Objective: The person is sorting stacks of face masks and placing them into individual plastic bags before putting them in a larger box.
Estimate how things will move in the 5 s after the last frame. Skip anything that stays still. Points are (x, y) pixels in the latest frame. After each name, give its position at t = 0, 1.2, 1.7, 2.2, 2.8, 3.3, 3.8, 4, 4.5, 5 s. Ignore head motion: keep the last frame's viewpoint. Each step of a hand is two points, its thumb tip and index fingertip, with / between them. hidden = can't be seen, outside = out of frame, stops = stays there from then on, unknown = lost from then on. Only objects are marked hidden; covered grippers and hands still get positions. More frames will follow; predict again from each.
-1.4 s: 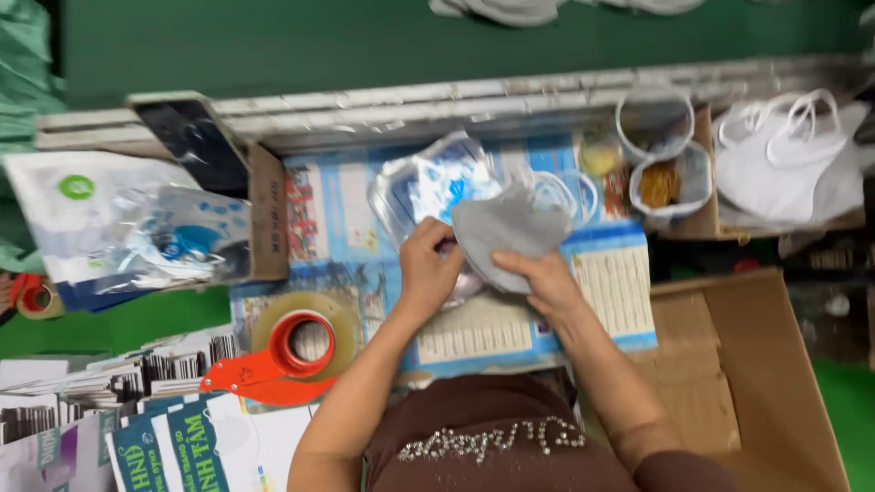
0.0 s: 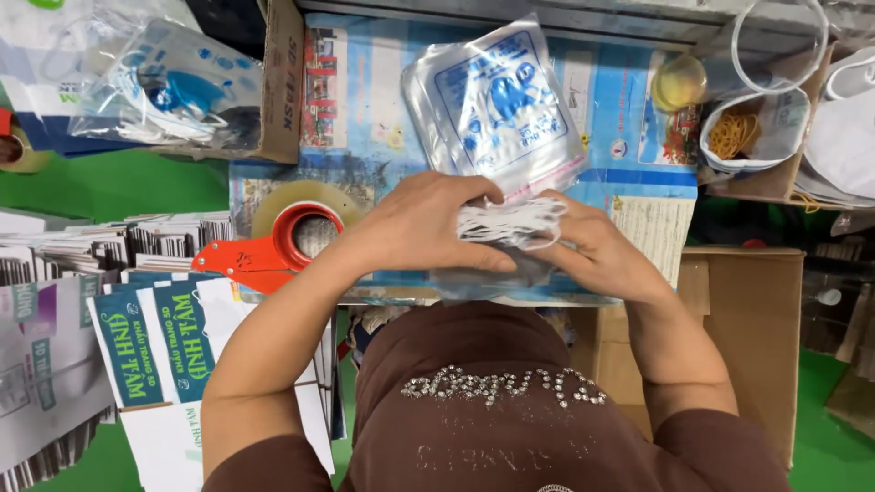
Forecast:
stack of grey face masks: (500, 249) (508, 225) (517, 254) (534, 278) (547, 281) (562, 297) (526, 345) (528, 336) (68, 70) hidden
clear printed plastic bag: (495, 262) (515, 207) (519, 229) (539, 259) (547, 263) (563, 282) (526, 337) (523, 330) (67, 67) hidden
left hand: (504, 267)/(497, 202) (499, 228)/(486, 204) (512, 242)/(511, 177) (516, 257)/(523, 180) (530, 259)/(537, 206) (561, 248)/(561, 213) (457, 284)/(472, 292) (454, 296)/(466, 293) (142, 124)/(138, 117) (248, 129)/(246, 93)
right hand: (532, 246)/(519, 227) (553, 208)/(583, 165) (584, 185)/(599, 172) (553, 196)/(564, 159) (746, 342)/(742, 336) (623, 286)/(626, 264) (585, 299)/(577, 296) (587, 292)/(581, 284) (579, 207)/(586, 187) outside

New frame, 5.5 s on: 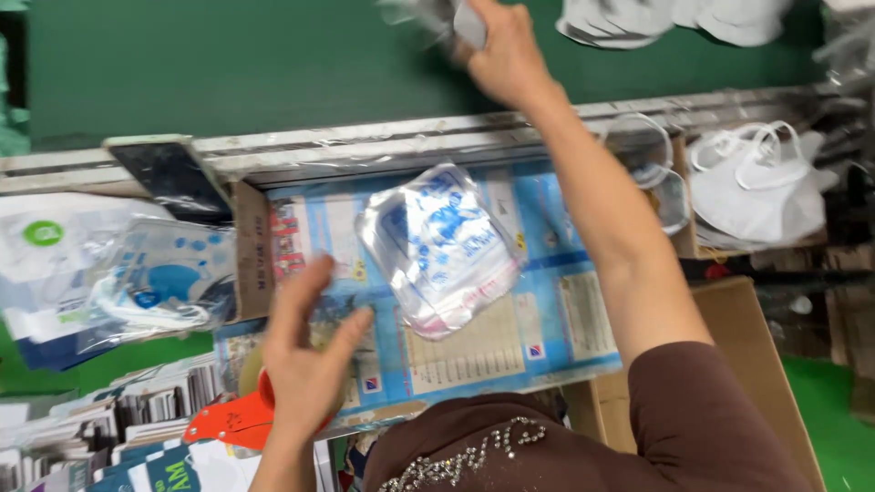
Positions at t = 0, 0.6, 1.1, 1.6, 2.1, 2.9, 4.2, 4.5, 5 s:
stack of grey face masks: (444, 21) (486, 346) (504, 378) (501, 389) (530, 393) (594, 269) (555, 259) (569, 260) (532, 251)
left hand: (370, 317)/(325, 268) (457, 361)/(449, 345) (502, 398)/(500, 347) (485, 455)/(499, 392) (521, 405)/(530, 377) (384, 239)/(350, 218) (477, 279)/(475, 260) (462, 270)/(442, 239) (443, 258)/(436, 243)
right hand: (458, 52)/(454, 14) (526, 393)/(525, 305) (526, 366)/(529, 342) (532, 407)/(527, 365) (525, 378)/(521, 335) (570, 287)/(562, 254) (533, 277)/(544, 240) (530, 286)/(533, 256) (522, 278)/(531, 247)

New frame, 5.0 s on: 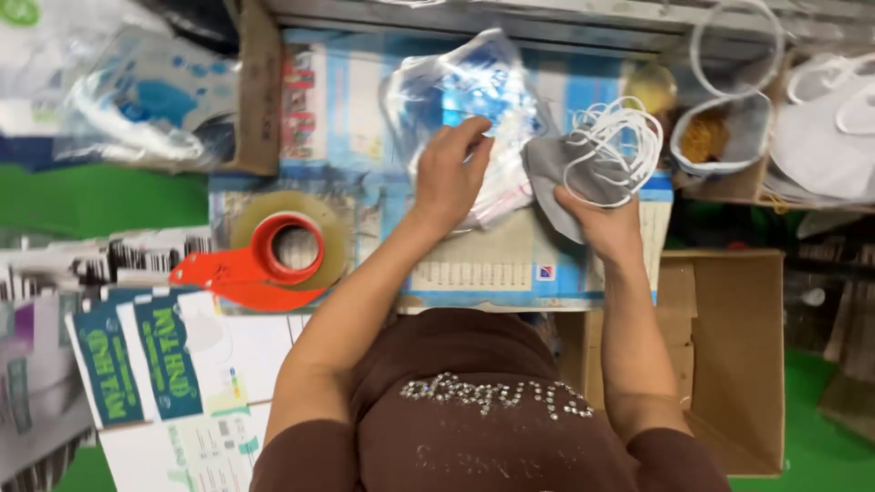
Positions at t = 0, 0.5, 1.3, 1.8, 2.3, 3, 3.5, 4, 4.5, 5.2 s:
stack of grey face masks: (585, 171) (559, 165) (545, 230) (517, 260) (510, 255) (485, 246) (492, 272) (516, 271) (540, 311) (490, 339)
clear printed plastic bag: (479, 123) (485, 125) (511, 226) (505, 260) (521, 246) (488, 241) (492, 253) (514, 254) (544, 288) (487, 330)
left hand: (490, 148)/(488, 129) (493, 153)/(493, 146) (504, 230)/(486, 161) (523, 293)/(509, 246) (503, 246)/(498, 228) (478, 234)/(482, 203) (481, 240)/(475, 166) (497, 247)/(507, 193) (523, 267)/(540, 228) (428, 317)/(419, 302)
right hand: (563, 197)/(583, 168) (542, 186)/(557, 154) (525, 255)/(537, 212) (511, 298)/(510, 260) (582, 224)/(601, 199) (508, 222)/(509, 189) (493, 191)/(489, 156) unknown

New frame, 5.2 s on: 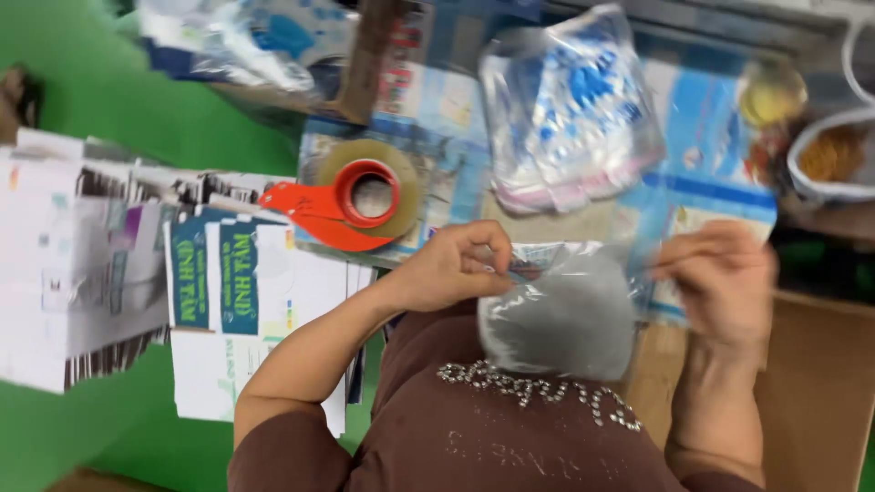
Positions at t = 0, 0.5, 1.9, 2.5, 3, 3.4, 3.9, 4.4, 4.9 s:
blue and white mask pouches: outside outside (419, 133) (237, 262) (278, 249) stops
stack of grey face masks: hidden outside outside outside outside (593, 76) (595, 266) (605, 266) (568, 268)
left hand: (497, 280)/(491, 262) (245, 37)/(257, 23) (351, 208)/(324, 141) (248, 291)/(221, 277) (229, 224)/(199, 197) (534, 133)/(523, 59) (531, 261)/(539, 168) (538, 293)/(565, 249) (564, 264)/(590, 236)
right hand: (689, 257)/(705, 230) (550, 75)/outside (508, 97)/(476, 36) outside outside (581, 136)/(576, 74) (553, 285)/(567, 242) (588, 291)/(622, 223) (572, 255)/(593, 214)

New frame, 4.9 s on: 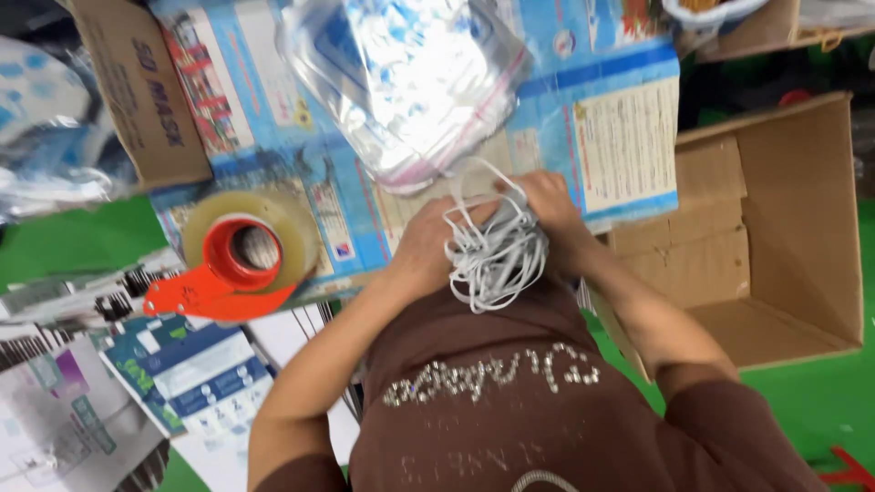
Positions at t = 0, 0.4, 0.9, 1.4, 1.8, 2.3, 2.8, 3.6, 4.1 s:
stack of grey face masks: (495, 249) (526, 213) (574, 102) (549, 108) (535, 142) (539, 209) (488, 212) (478, 265) (481, 231)
clear printed plastic bag: (417, 75) (417, 75) (415, 49) (419, 73) (408, 79) (506, 214) (495, 203) (471, 240) (480, 203)
left hand: (493, 243)/(504, 204) (468, 188)/(472, 159) (461, 85)/(455, 81) (490, 154)/(487, 140) (454, 148)/(446, 134) (493, 248)/(482, 193) (499, 231)/(493, 173) (488, 224)/(469, 127) (463, 198)/(468, 141)
right hand: (504, 222)/(504, 174) (514, 218)/(507, 186) (542, 137)/(543, 105) (539, 143)/(533, 116) (511, 174)/(522, 120) (499, 205)/(492, 171) (506, 215)/(490, 194) (480, 147)/(471, 110) (699, 178)/(710, 163)

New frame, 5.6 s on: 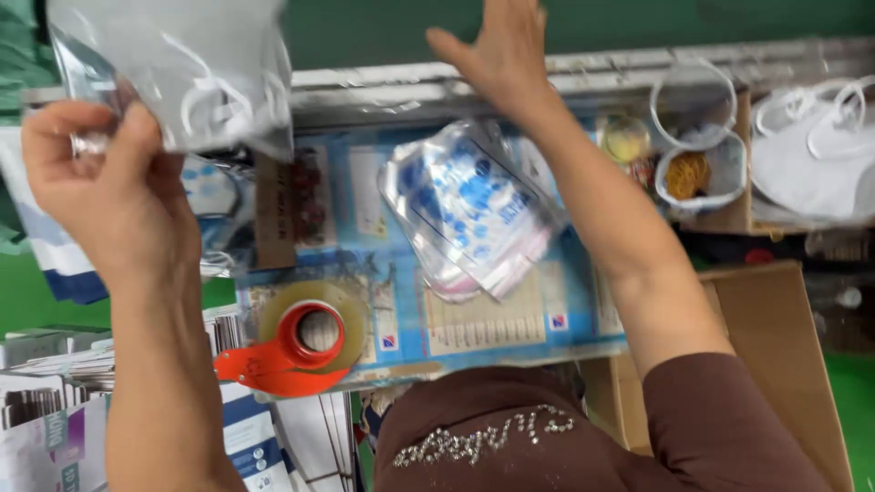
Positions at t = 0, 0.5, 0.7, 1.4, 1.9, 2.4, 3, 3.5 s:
stack of grey face masks: (185, 66) outside hidden hidden hidden hidden hidden hidden
clear printed plastic bag: (175, 75) outside hidden hidden hidden hidden hidden hidden
stack of grey face masks: hidden outside outside (501, 258) (514, 348) (501, 337) (585, 243) (570, 264)
clear printed plastic bag: (481, 205) (481, 205) (481, 205) (481, 205) (481, 205) (481, 205) (466, 195) (476, 205)
left hand: (151, 122)/(102, 133) outside unknown

